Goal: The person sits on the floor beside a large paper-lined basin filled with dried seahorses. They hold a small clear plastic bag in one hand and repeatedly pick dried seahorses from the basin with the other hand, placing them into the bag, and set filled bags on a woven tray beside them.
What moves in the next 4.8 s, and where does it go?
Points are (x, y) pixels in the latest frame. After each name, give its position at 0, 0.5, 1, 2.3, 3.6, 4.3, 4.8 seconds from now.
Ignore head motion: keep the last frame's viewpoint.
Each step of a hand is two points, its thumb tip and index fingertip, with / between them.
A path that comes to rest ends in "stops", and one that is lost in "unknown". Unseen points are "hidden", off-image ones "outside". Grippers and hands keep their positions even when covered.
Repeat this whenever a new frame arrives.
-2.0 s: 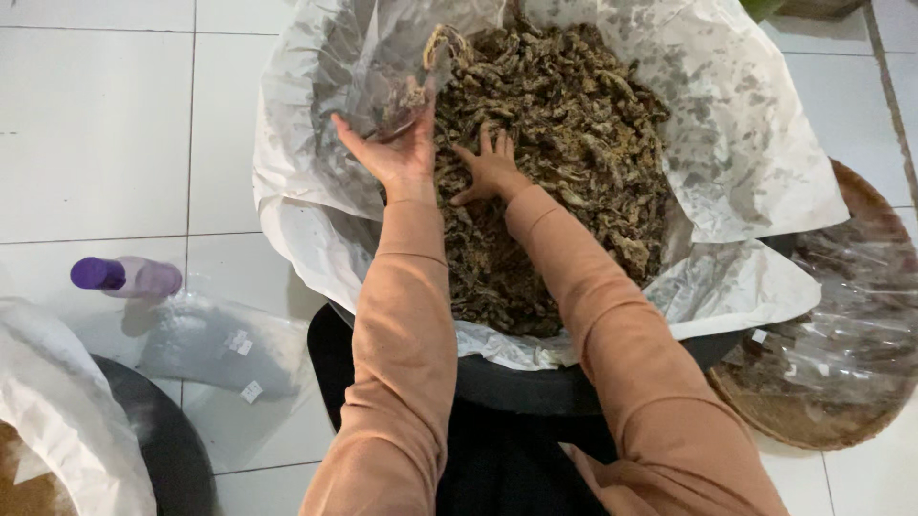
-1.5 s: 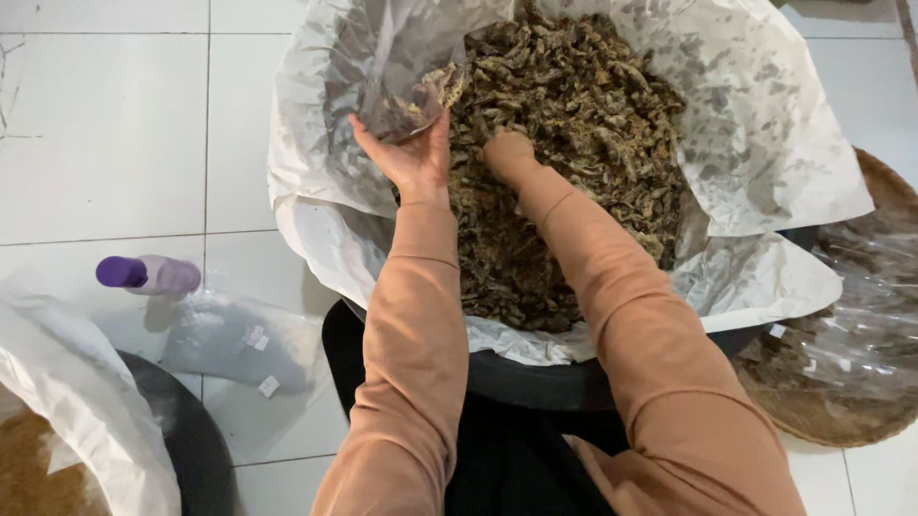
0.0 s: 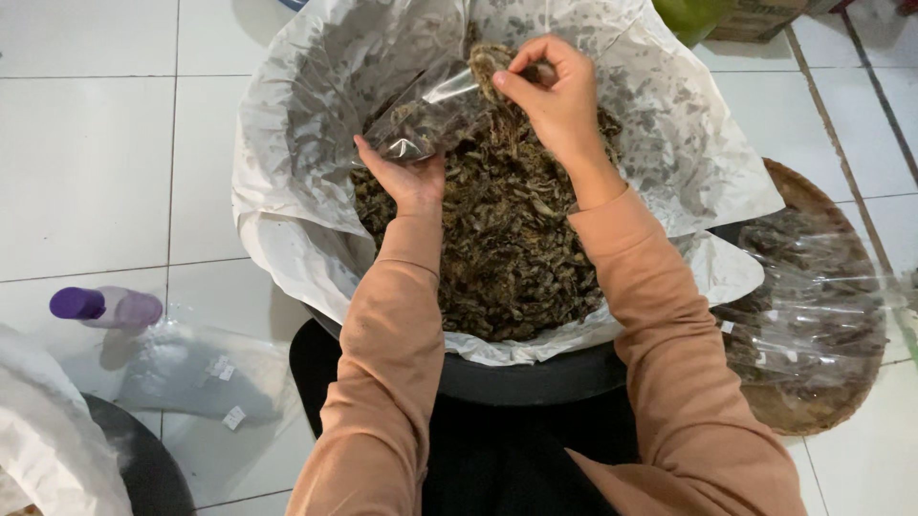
small clear plastic bag: (427, 112) (422, 112) (423, 115) (440, 116) (396, 111) (524, 121) (786, 314)
handful of dried seahorses: (495, 75) (475, 80) (435, 124) hidden hidden hidden hidden
left hand: (354, 139)/(382, 110) (347, 130)/(385, 99) (337, 120)/(375, 92) (397, 118)/(433, 103) (344, 113)/(368, 93) (500, 130)/(520, 127) (236, 377)/(216, 358)
right hand: (499, 77)/(514, 71) (480, 91)/(487, 87) (478, 137)/(477, 132) (476, 142)/(474, 129) (522, 128)/(515, 108) (547, 199)/(560, 122) (807, 355)/(808, 306)

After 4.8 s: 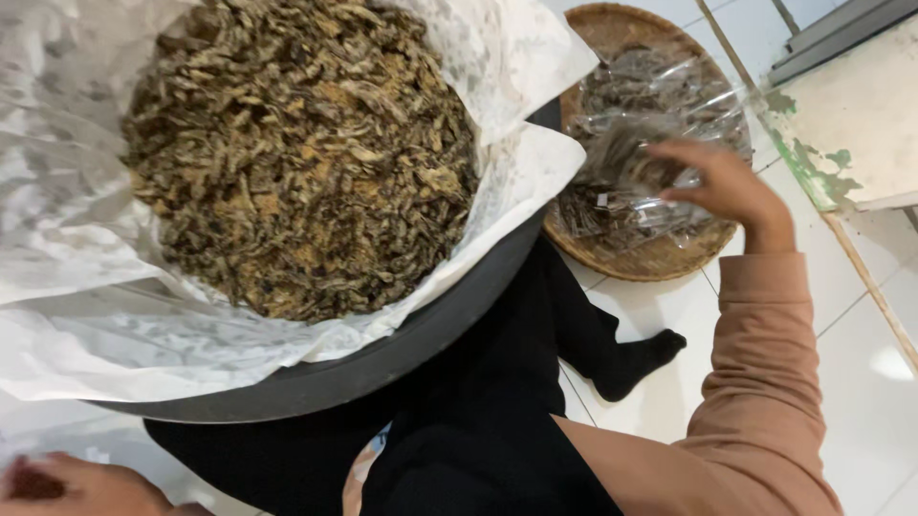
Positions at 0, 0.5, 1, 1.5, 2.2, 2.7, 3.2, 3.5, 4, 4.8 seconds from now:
small clear plastic bag: (634, 165) (631, 190) (633, 194) hidden hidden hidden hidden hidden hidden hidden
small clear plastic bag: hidden hidden hidden (47, 117) (333, 108) (312, 132) (218, 88) (297, 64) (209, 121) (49, 107)
left hand: (74, 473)/(34, 466) (185, 456)/(173, 446) (132, 478)/(117, 481) (81, 155)/(51, 152) (302, 118)/(281, 89) (232, 92)/(255, 108) (233, 98)/(201, 83) (313, 132)/(259, 58) (189, 103)/(143, 35) outside/(5, 109)
right hand: (659, 200)/(647, 150) (641, 203)/(619, 188) (659, 98)/(655, 91) (277, 84)/(261, 72) (378, 5)/outside (332, 43)/(330, 8) (277, 131)/(228, 107) (305, 89)/(272, 38) (221, 145)/(180, 68) (135, 112)/(108, 95)

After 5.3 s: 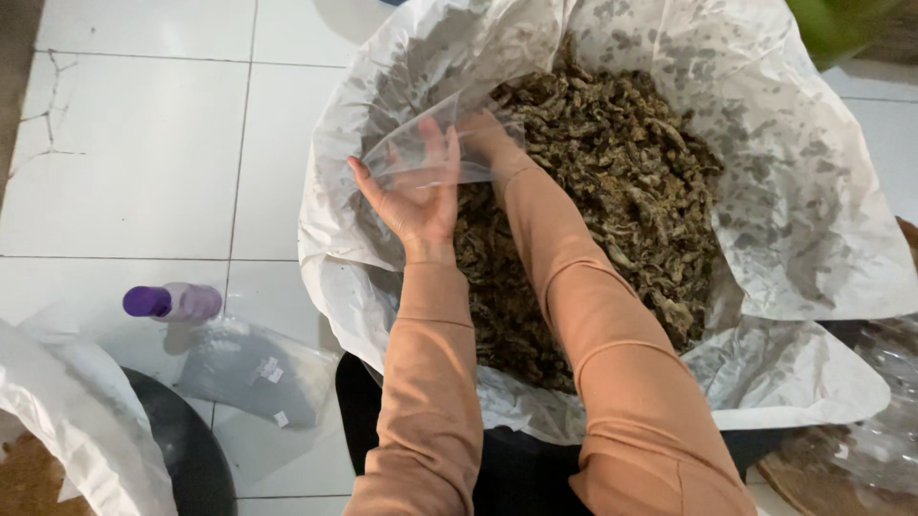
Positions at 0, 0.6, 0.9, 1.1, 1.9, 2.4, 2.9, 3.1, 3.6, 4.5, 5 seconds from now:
small clear plastic bag: (438, 146) (448, 144) (476, 131) (492, 129) (483, 128) (486, 126) (490, 129) (488, 133) (484, 140) (475, 155) (464, 140)
handful of dried seahorses: hidden hidden (595, 114) (672, 71) (605, 96) (597, 95) (544, 93) (532, 115) (506, 160) (456, 146) (442, 144)
left hand: (350, 162)/(390, 131) (359, 159)/(404, 124) (391, 160)/(427, 134) (407, 162)/(443, 141) (395, 167)/(428, 137) (394, 182)/(425, 152) (417, 166)/(439, 142) (413, 169)/(448, 135) (404, 159)/(444, 126) (399, 136)/(425, 109) (407, 133)/(424, 107)
right hand: (452, 151)/(444, 127) (465, 192)/(456, 166) (566, 133)/(567, 122) (688, 68)/(692, 56) (618, 68)/(614, 62) (589, 76)/(596, 82) (531, 102)/(547, 92) (544, 116)/(535, 72) (539, 137)/(533, 123) (553, 220)/(556, 221) (517, 167)/(501, 170)

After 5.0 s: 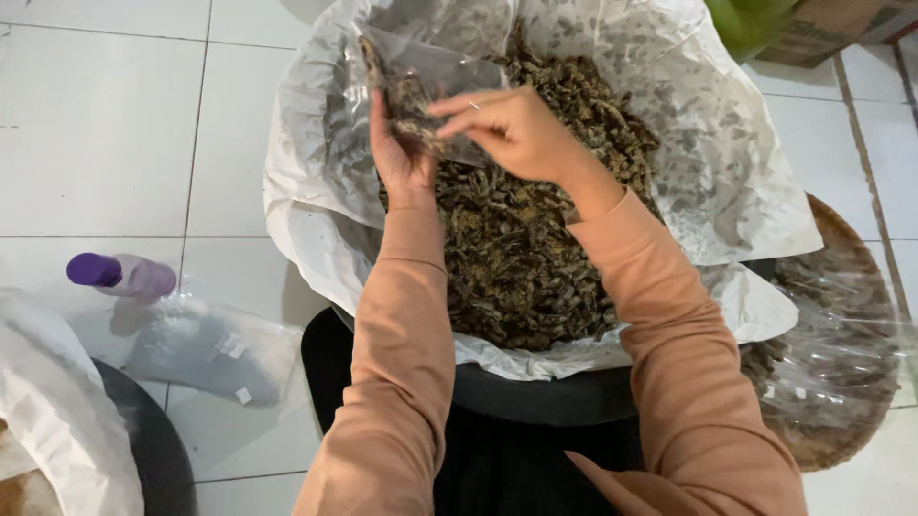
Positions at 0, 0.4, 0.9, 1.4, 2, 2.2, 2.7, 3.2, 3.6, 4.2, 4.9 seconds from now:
small clear plastic bag: (426, 97) (402, 96) (424, 101) (436, 111) (444, 103) (439, 107) (460, 102) (448, 101) (457, 101) (446, 102) (404, 97)
handful of dried seahorses: (404, 107) (377, 107) (400, 111) (421, 128) hidden hidden hidden hidden hidden hidden hidden
handful of dried seahorses: hidden hidden (490, 130) (537, 113) (479, 81) (499, 86) (484, 98) (474, 112) hidden hidden hidden
left hand: (371, 93)/(387, 72) (338, 102)/(350, 80) (359, 113)/(378, 90) (376, 127)/(394, 116) (400, 120)/(419, 102) (384, 118)/(406, 94) (416, 99)/(448, 82) (393, 100)/(425, 78) (409, 104)/(438, 84) (399, 100)/(428, 82) (356, 99)/(382, 77)
right hand: (476, 118)/(461, 119) (399, 169)/(387, 142) (471, 147)/(463, 111) (543, 129)/(549, 81) (485, 94)/(467, 52) (508, 88)/(505, 44) (487, 103)/(506, 93) (527, 112)/(527, 94) (529, 103)/(530, 101) (507, 126)/(498, 101) (498, 108)/(485, 86)

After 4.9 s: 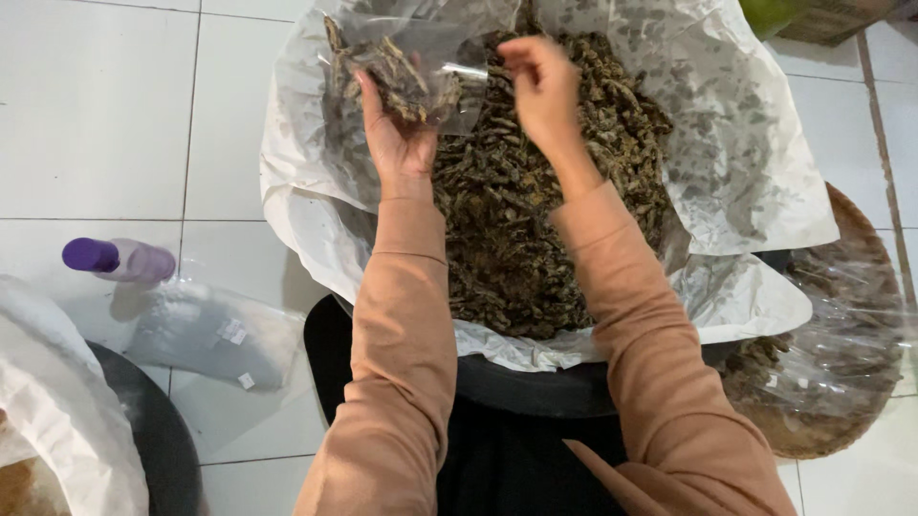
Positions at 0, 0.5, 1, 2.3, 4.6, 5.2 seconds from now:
small clear plastic bag: (407, 75) (425, 80) (448, 84) (424, 63) (747, 315) (788, 323)
left hand: (357, 77)/(383, 53) (372, 81)/(399, 61) (415, 81)/(440, 67) (389, 74)/(413, 55) unknown
right hand: (505, 87)/(492, 64) (502, 104)/(496, 86) (501, 83)/(521, 82) (467, 71)/(472, 52) (739, 329)/(740, 293) (823, 311)/(829, 296)

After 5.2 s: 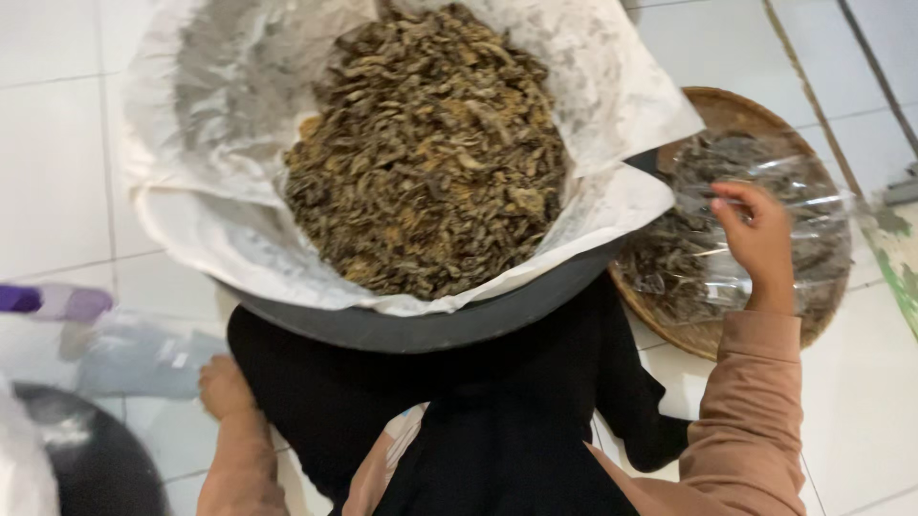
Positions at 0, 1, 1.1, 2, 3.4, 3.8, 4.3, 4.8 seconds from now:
small clear plastic bag: hidden (391, 107) (401, 59) (374, 65) (473, 42) (354, 47) (285, 83) (321, 89)
left hand: (221, 356)/(221, 360) (302, 60)/(314, 80) (317, 57)/(333, 68) (371, 100)/(366, 115) (456, 142)/(441, 60) (325, 60)/(339, 21) (222, 50)/(229, 28) (226, 83)/(254, 95)
right hand: (715, 201)/(717, 184) (474, 64)/(472, 48) (502, 54)/(502, 37) (403, 157)/(388, 134) (460, 82)/(464, 20) (340, 86)/(305, 38) (285, 106)/(236, 60) (362, 122)/(335, 90)

